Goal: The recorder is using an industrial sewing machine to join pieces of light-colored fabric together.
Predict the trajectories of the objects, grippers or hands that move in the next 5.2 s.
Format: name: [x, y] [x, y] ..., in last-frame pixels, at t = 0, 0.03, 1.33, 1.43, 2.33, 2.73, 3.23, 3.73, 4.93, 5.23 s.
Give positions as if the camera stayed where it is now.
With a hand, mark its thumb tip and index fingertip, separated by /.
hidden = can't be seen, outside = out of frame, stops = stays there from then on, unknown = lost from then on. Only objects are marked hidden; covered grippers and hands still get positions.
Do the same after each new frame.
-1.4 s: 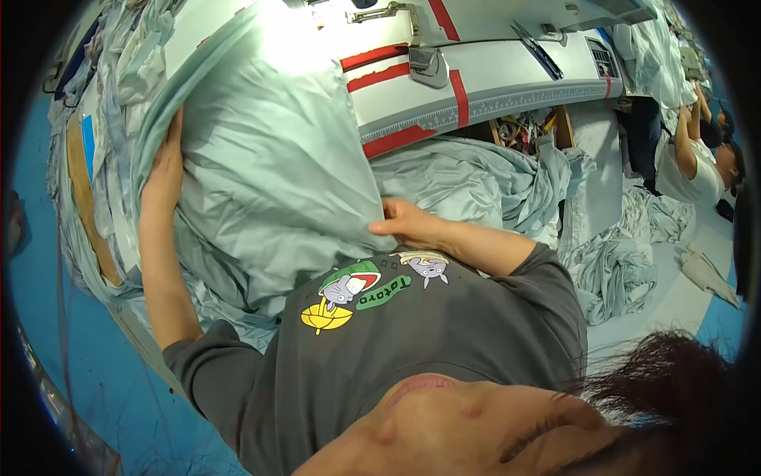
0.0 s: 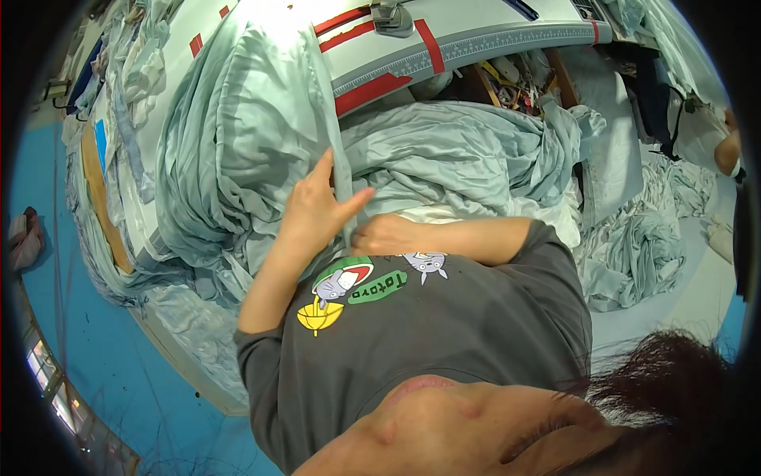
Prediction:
pale green satin fabric: [271, 131] [272, 131] [252, 165] [253, 167] [282, 148] [280, 149] [280, 126] [280, 121] stops
black thread snips: hidden hidden hidden hidden hidden hidden hidden [515, 119] [407, 42] [344, 57]
left hand: [346, 187]/[336, 166] [342, 186]/[334, 164] [211, 227]/[226, 214] [208, 230]/[225, 218] [345, 158]/[341, 121] [313, 119]/[307, 78] [334, 142]/[333, 91] [329, 142]/[324, 95] [337, 135]/[335, 86] [344, 135]/[339, 83]
right hand: [358, 257]/[370, 245] [356, 259]/[364, 248] [324, 169]/[318, 164] [322, 173]/[315, 167] [369, 191]/[360, 191] [371, 209]/[380, 219] [465, 130]/[469, 130] [513, 130]/[515, 127] [420, 47]/[409, 24] [359, 63]/[340, 45]

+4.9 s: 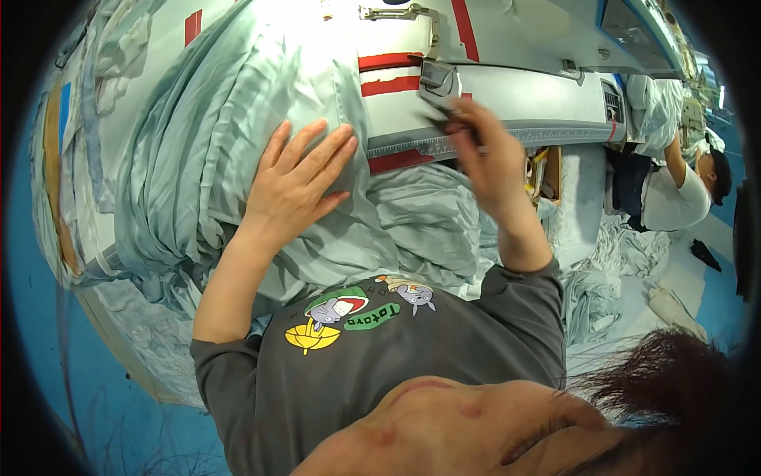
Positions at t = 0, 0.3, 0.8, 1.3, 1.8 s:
black thread snips: [449, 120] [373, 113] [372, 112] stops
right hand: [460, 130]/[460, 102] [387, 125]/[375, 99] stops

